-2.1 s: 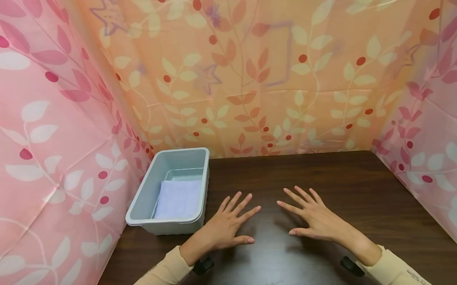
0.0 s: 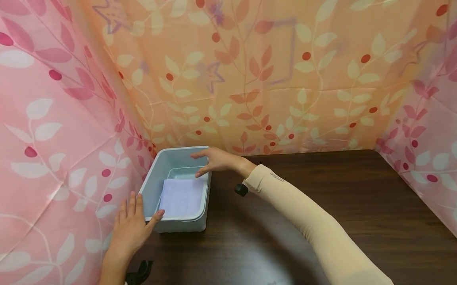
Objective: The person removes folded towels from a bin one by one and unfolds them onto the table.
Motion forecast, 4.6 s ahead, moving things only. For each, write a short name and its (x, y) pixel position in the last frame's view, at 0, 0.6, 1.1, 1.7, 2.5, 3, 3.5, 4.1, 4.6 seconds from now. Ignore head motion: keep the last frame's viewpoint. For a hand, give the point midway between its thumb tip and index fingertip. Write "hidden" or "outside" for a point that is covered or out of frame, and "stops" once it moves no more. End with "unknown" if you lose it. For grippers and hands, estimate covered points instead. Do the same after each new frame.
right hand: (191, 167) (174, 159) (163, 153) (164, 161) (164, 167) (165, 173) (167, 179) stops

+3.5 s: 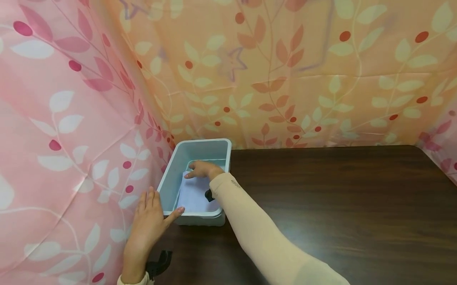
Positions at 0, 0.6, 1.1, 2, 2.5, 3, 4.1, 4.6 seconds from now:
lavender towel: (196, 192) (197, 193) (196, 192) (197, 192) (196, 191) (196, 185) (216, 164) (260, 175)
right hand: (185, 173) (185, 173) (183, 175) (182, 175) (180, 172) (175, 164) (202, 126) (248, 129)

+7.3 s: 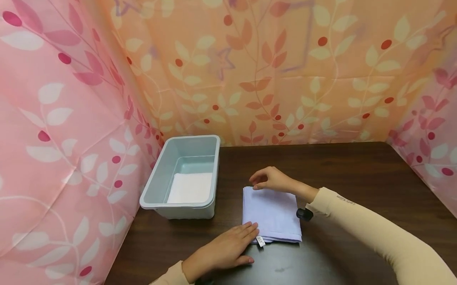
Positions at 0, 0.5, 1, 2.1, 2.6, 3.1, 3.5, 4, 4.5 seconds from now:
lavender towel: (271, 215) (271, 215) (271, 215) (265, 203) (266, 203) (266, 203) (265, 203) (266, 199) (264, 191)
left hand: (256, 246) (254, 237) (255, 237) (255, 248) (256, 249) unknown
right hand: (251, 187) (277, 203) (284, 227) (287, 223) (288, 227) (287, 222) (284, 201) (278, 168) (266, 148)

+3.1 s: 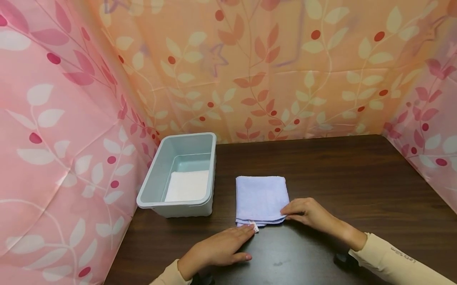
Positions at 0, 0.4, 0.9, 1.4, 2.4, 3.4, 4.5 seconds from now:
lavender towel: (262, 199) (262, 199) (262, 195) (261, 187) stops
right hand: (284, 217) (280, 197) (274, 164) (262, 144) (285, 184) (283, 211) (246, 167)

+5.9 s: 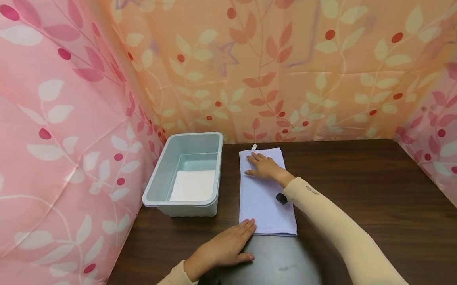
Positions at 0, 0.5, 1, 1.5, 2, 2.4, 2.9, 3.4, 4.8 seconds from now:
lavender towel: (266, 190) (266, 189) (266, 189) (267, 190) (266, 190) (267, 190) (267, 190) (268, 192) (280, 196)
left hand: (255, 243) (246, 241) (237, 236) (235, 234) unknown
right hand: (246, 165) (243, 190) (242, 225) (240, 232) (241, 229) (246, 217) (255, 211) (280, 203) (321, 203)

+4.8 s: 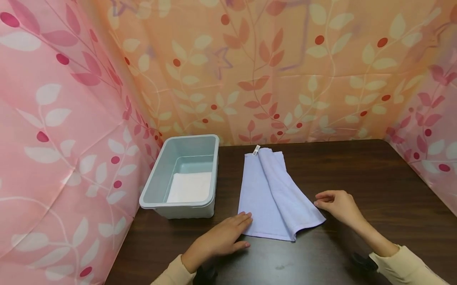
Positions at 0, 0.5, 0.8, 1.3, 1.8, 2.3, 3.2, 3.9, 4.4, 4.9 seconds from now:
lavender towel: (276, 196) (276, 195) (276, 195) (274, 196) (272, 196) (275, 196) (288, 196) (287, 196) (285, 197) (281, 194)
right hand: (315, 201) (283, 158) (270, 148) (269, 149) (267, 151) (279, 145) (314, 152) (298, 155) (286, 172) unknown

